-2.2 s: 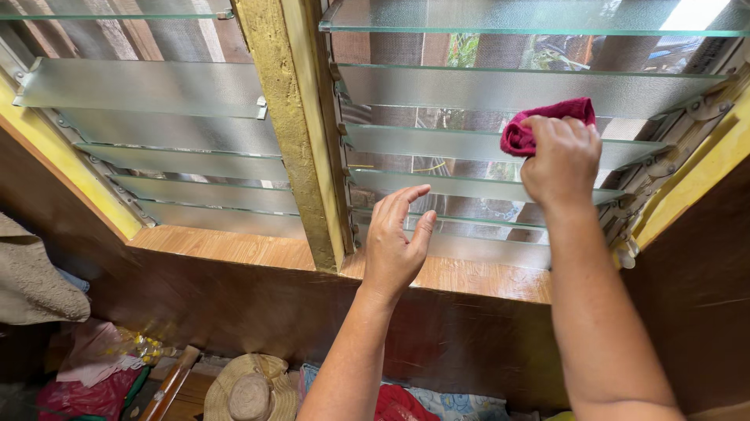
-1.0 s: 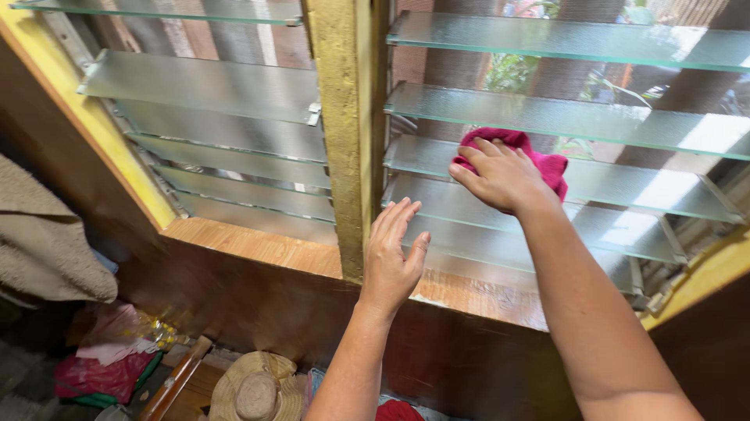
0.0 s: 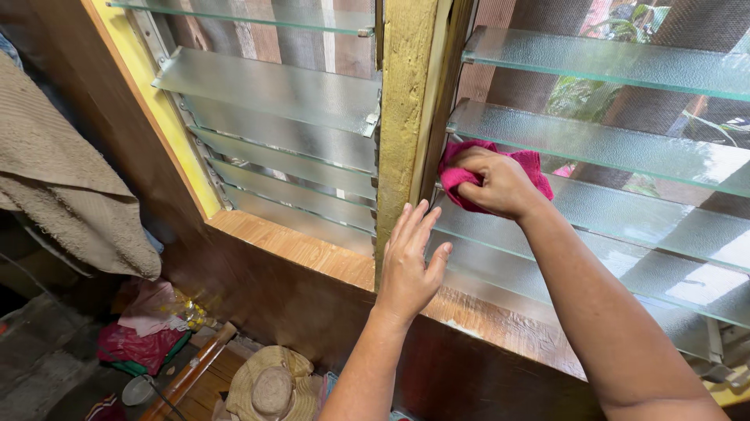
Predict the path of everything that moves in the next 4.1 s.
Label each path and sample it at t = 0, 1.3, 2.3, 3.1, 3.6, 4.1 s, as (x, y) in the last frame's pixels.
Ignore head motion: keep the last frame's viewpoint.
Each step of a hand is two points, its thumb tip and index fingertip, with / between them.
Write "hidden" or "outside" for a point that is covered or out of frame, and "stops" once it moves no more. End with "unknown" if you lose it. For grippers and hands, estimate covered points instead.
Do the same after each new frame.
pink cleaning cloth: (492, 173) (498, 174) (527, 186) (615, 225) (594, 211) (645, 232)
left hand: (446, 247)/(436, 209) (453, 255)/(443, 218) (470, 265)/(461, 227) (479, 269)/(471, 229) (523, 275)/(518, 227) (549, 287)/(544, 238)
right hand: (462, 188)/(455, 171) (445, 173)/(457, 149) (467, 183)/(465, 161) (540, 205)/(544, 180) (536, 208)/(532, 181) (578, 218)/(581, 196)

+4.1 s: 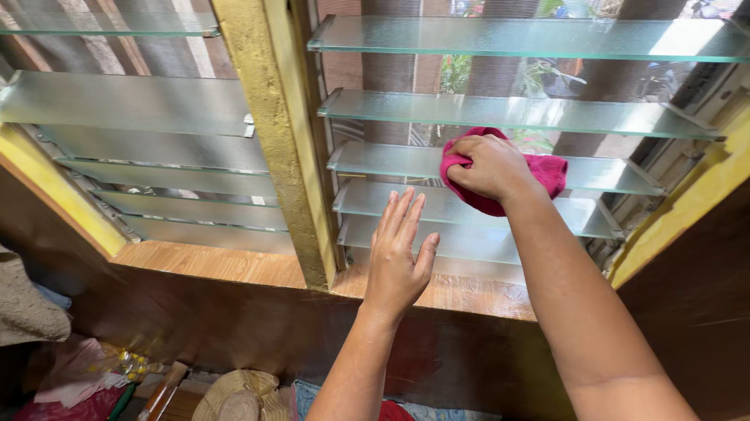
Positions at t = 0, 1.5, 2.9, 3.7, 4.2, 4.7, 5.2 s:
pink cleaning cloth: (506, 172) (581, 169) (588, 191) (587, 187) (572, 194) (580, 188) (576, 193)
left hand: (435, 237)/(421, 196) (479, 241)/(467, 197) (483, 237)/(471, 194) (491, 233)/(480, 187) (482, 233)/(470, 181) stops
right hand: (455, 172)/(456, 153) (540, 154)/(568, 142) (545, 155)/(572, 162) (555, 169)/(584, 143) (555, 166)/(580, 161) (560, 154)/(584, 154) (560, 157)/(586, 154)

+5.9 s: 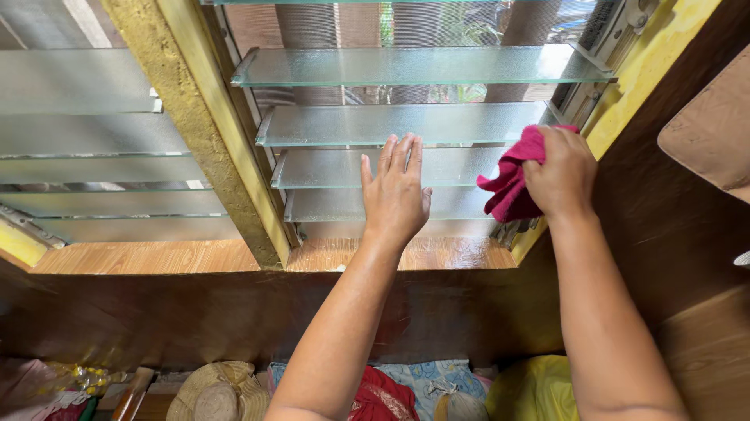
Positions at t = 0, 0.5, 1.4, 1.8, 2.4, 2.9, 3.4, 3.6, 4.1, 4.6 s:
pink cleaning cloth: (521, 173) (504, 202) (485, 146) (475, 143) (445, 145) (452, 141) (320, 135) (318, 137) (334, 133) (322, 139)
left hand: (426, 193)/(416, 139) (413, 189)/(414, 137) (378, 190)/(369, 140) (378, 191)/(367, 140) (358, 192)/(343, 140) (311, 187)/(293, 138) (280, 177)/(280, 137) (277, 178)/(280, 140) stops
right hand: (531, 153)/(537, 131) (524, 166)/(513, 158) (533, 124)/(512, 102) (524, 125)/(506, 102) (479, 124)/(459, 101) (485, 122)/(463, 93) (345, 123)/(318, 106) (340, 122)/(316, 107) (360, 113)/(338, 98) (342, 124)/(321, 108)

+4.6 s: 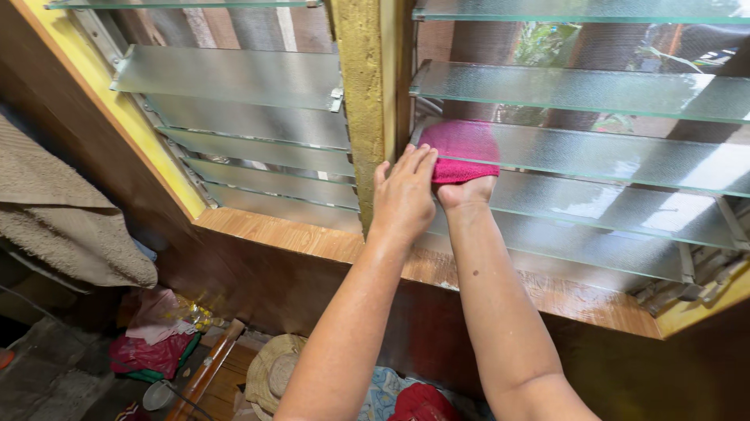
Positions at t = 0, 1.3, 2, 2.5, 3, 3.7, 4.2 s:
pink cleaning cloth: (461, 152) (604, 177) (479, 157) (596, 173) (708, 189) (631, 261) (690, 257)
left hand: (421, 184)/(431, 151) (412, 184)/(427, 151) (426, 181)/(430, 149) (517, 205)/(529, 159) (510, 208)/(528, 160) (523, 218)/(536, 171) (512, 240)/(502, 212)
right hand: (486, 141)/(468, 122) (659, 162)/(638, 128) (516, 138)/(497, 119) (654, 155)/(637, 131) outside (674, 249)/(642, 216) (725, 261)/(694, 222)

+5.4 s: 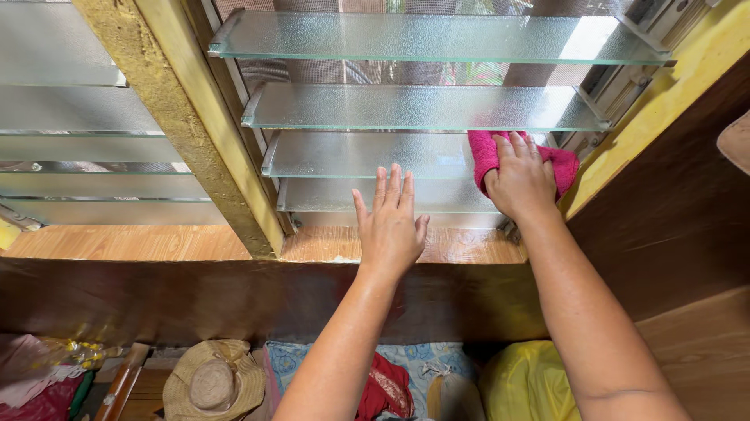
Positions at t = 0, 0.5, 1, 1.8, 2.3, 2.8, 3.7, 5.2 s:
pink cleaning cloth: (521, 161) (530, 155) (534, 164) (534, 179) (529, 177) (530, 177) (463, 167) (331, 161)
left hand: (426, 216)/(406, 172) (423, 217)/(403, 170) (424, 219)/(404, 172) (423, 220)/(404, 173) (421, 222)/(406, 173) (424, 225)/(411, 174) (336, 213)/(309, 171) (280, 228)/(242, 194)
right hand: (492, 167)/(500, 133) (500, 142)/(517, 131) (502, 159)/(507, 134) (505, 148)/(526, 145) (498, 153)/(507, 134) (499, 154)/(511, 127) (424, 153)/(431, 122) (273, 163)/(285, 135)

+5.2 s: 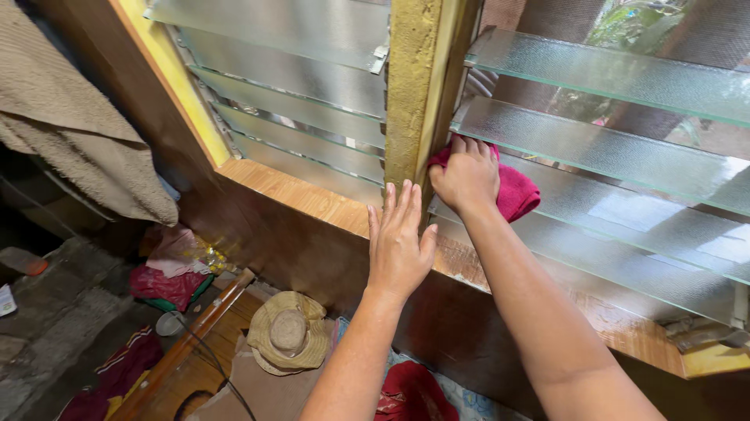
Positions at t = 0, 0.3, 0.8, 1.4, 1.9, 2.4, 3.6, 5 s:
pink cleaning cloth: (492, 181) (486, 190) (522, 203) (499, 189) (635, 240) (730, 273) outside (677, 264)
left hand: (433, 227)/(414, 185) (435, 226)/(416, 184) (456, 222)/(439, 176) (464, 237)/(449, 189) (530, 257)/(524, 206) (571, 266)/(574, 213) stops
right hand: (438, 166)/(458, 144) (443, 183)/(455, 159) (489, 201)/(479, 177) (450, 182)/(462, 148) (581, 215)/(606, 183) (690, 235)/(725, 225) outside (734, 278)/(725, 247)

